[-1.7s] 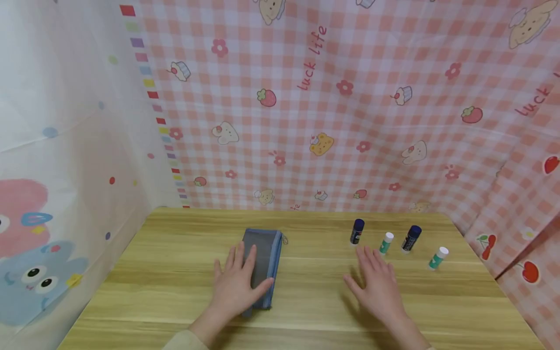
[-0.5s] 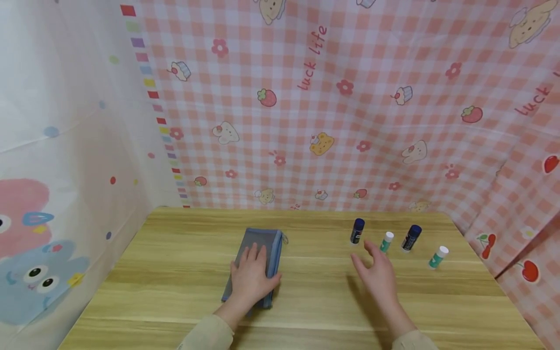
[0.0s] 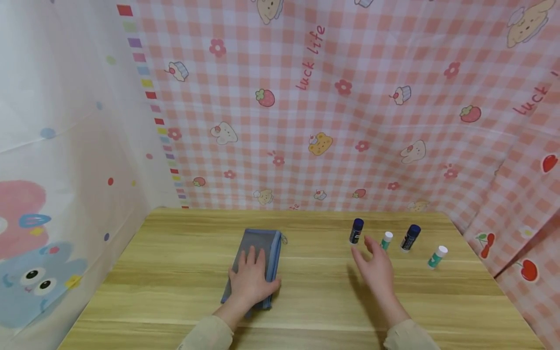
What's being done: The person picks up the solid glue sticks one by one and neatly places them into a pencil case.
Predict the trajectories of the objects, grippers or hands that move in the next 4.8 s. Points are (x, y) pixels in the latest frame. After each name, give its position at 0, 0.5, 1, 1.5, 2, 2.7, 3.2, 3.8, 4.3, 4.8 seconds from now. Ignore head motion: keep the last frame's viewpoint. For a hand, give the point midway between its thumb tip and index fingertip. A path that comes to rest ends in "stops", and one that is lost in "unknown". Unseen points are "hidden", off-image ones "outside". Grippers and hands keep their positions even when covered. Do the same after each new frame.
dark blue glue stick: (356, 231) (356, 231) (356, 231) (356, 231) (357, 231) (348, 237) (331, 241) (311, 247) (292, 252) (282, 254)

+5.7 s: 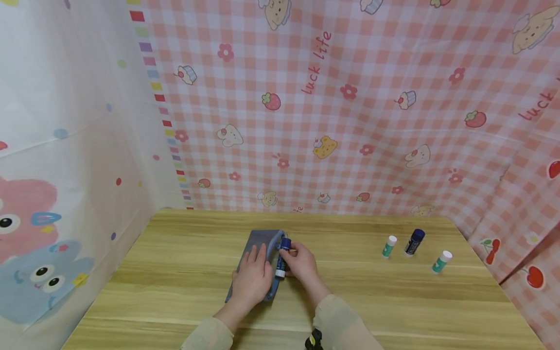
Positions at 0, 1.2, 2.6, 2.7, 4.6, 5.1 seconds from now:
right hand: (282, 246) (281, 247) (309, 246) (313, 246) (405, 248) (412, 247)

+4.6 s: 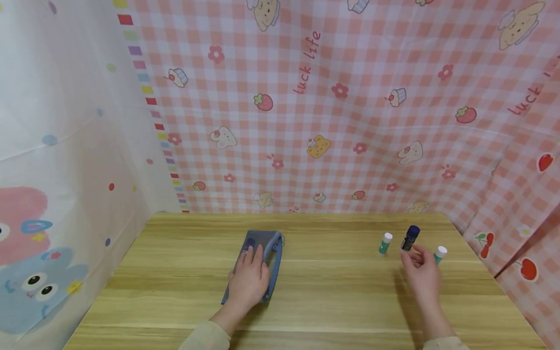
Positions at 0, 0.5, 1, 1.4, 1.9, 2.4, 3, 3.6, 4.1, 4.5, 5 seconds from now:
dark blue glue stick: (409, 239) (409, 239) (409, 239) (409, 239) (409, 239) (411, 239) (410, 240) (409, 241) (413, 238) (413, 235) (395, 232)
right hand: (401, 245) (407, 244) (407, 239) (408, 236) (407, 234) (405, 234) (405, 235) (405, 234) (407, 233) (405, 229) (389, 226)

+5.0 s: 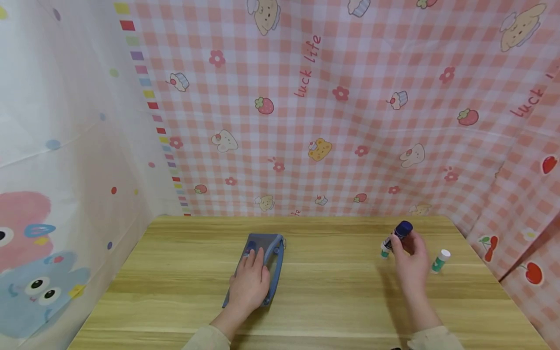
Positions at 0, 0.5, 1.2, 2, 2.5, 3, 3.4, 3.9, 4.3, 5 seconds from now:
dark blue glue stick: (397, 235) (374, 236) (344, 243) (322, 254) (310, 261) (297, 266) (290, 266) (281, 266) (276, 263) hidden
right hand: (391, 228) (369, 231) (340, 237) (319, 245) (308, 251) (296, 254) (289, 254) (280, 254) stops

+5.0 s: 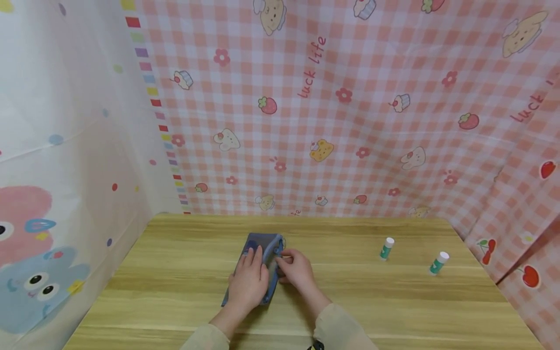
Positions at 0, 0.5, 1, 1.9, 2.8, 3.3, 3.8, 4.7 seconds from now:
right hand: (277, 253) (290, 255) (305, 255) (334, 252) (378, 250) (390, 249) (393, 245) (385, 241)

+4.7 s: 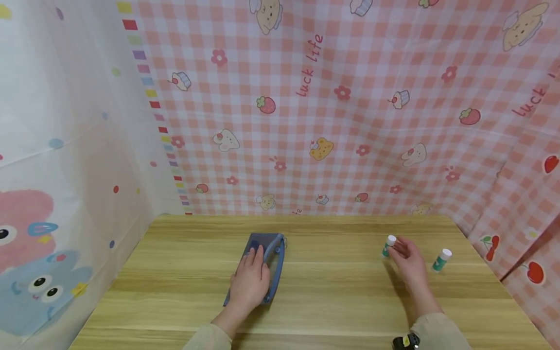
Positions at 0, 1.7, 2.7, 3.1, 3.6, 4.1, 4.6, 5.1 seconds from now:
green glue stick with white cap: (388, 247) (373, 250) (340, 254) (328, 257) (314, 261) (301, 265) (291, 265) (283, 266)
right hand: (387, 239) (368, 242) (336, 245) (325, 247) (312, 251) (298, 254) (289, 255) (281, 257)

